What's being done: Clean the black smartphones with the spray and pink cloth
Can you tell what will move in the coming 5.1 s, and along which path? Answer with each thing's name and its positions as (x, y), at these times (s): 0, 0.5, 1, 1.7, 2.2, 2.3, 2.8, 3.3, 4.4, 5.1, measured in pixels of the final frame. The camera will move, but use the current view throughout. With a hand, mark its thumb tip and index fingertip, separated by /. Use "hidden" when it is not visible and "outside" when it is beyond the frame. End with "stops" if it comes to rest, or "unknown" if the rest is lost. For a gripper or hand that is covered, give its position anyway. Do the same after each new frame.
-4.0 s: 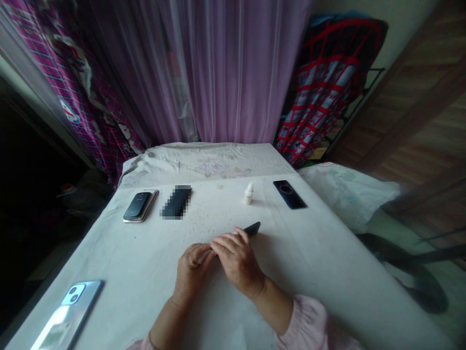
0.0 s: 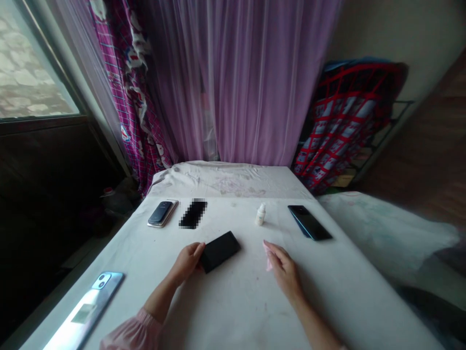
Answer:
black square-cornered smartphone: (219, 251) (230, 260) (227, 260) (226, 259) (229, 259) (230, 259) (228, 260) (229, 260) (231, 258) (227, 258)
pink cloth: (269, 256) (248, 244) (237, 245) (230, 249) (238, 250) (233, 261) (239, 249) (241, 248) (250, 251) (232, 250)
left hand: (206, 242)/(205, 256) (222, 261)/(218, 253) (229, 283)/(222, 254) (228, 282)/(224, 252) (228, 281)/(225, 251) (228, 281)/(224, 251) (228, 280)/(224, 250) (228, 280)/(224, 251) (231, 282)/(225, 250) (219, 280)/(216, 253)
right hand: (270, 251)/(263, 243) (252, 245)/(243, 239) (241, 252)/(233, 248) (236, 258)/(226, 251) (244, 261)/(233, 252) (241, 272)/(227, 263) (246, 257)/(234, 250) (247, 248)/(237, 247) (257, 258)/(245, 251) (236, 253)/(227, 251)

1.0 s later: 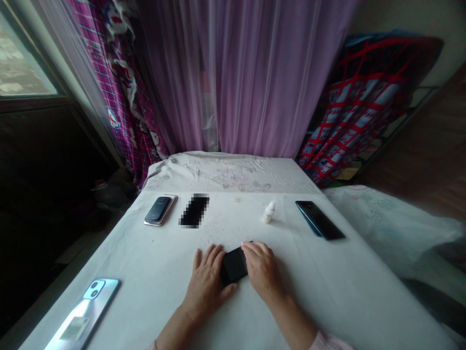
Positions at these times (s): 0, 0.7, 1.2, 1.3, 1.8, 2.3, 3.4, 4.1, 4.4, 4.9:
pink cloth: (244, 246) (236, 250) (245, 252) (240, 264) (246, 250) (248, 250) (257, 252) (238, 251) (231, 252) (225, 252)
left hand: (235, 286)/(227, 254) (235, 285)/(229, 253) (235, 284)/(230, 252) (234, 284)/(229, 252) (234, 283)/(229, 251) (234, 283)/(229, 251) (238, 285)/(230, 250) (225, 282)/(221, 254) stops
right hand: (248, 253)/(239, 249) (242, 259)/(231, 252) (251, 263)/(239, 253) (249, 276)/(234, 266) (254, 259)/(241, 251) (255, 249)/(243, 247) (265, 260)/(252, 252) (242, 253)/(232, 251) (236, 252)/(229, 254) (227, 255)/(224, 257)

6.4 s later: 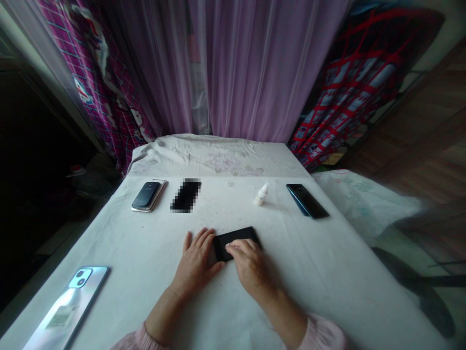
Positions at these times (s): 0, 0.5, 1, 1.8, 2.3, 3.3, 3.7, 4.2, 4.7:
pink cloth: (229, 247) (225, 255) (279, 241) (255, 235) (266, 238) (251, 228) (256, 240) (253, 230) (253, 223)
left hand: (221, 261)/(217, 236) (220, 260)/(217, 235) (217, 258)/(215, 231) (247, 257)/(238, 229) (246, 257)/(238, 230) (244, 260)/(238, 231) stops
right hand: (234, 251)/(225, 247) (232, 258)/(221, 255) (277, 240)/(272, 235) (257, 236)/(250, 232) (269, 225)/(266, 232) (250, 229)/(242, 228) (256, 248)/(248, 245) (253, 233)/(245, 231) (254, 224)/(246, 221)

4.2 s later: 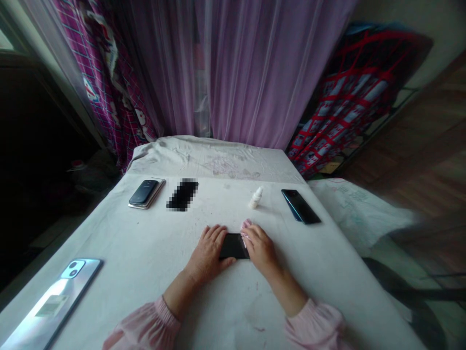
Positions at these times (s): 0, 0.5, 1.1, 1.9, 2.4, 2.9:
black square-cornered smartphone: (231, 246) (231, 246) (220, 245) (216, 247) (216, 242) (217, 241)
pink cloth: (245, 231) (246, 225) (242, 237) (234, 234) (238, 228) (227, 239)
left hand: (235, 260)/(230, 233) (234, 261)/(231, 233) (227, 260)/(213, 228) (225, 275)/(207, 236) (217, 269)/(206, 234) (217, 268)/(208, 236)
right hand: (246, 235)/(238, 232) (247, 226)/(240, 223) (244, 243)/(242, 242) (244, 238)/(234, 228) (240, 225)/(234, 223) (226, 243)/(219, 241)

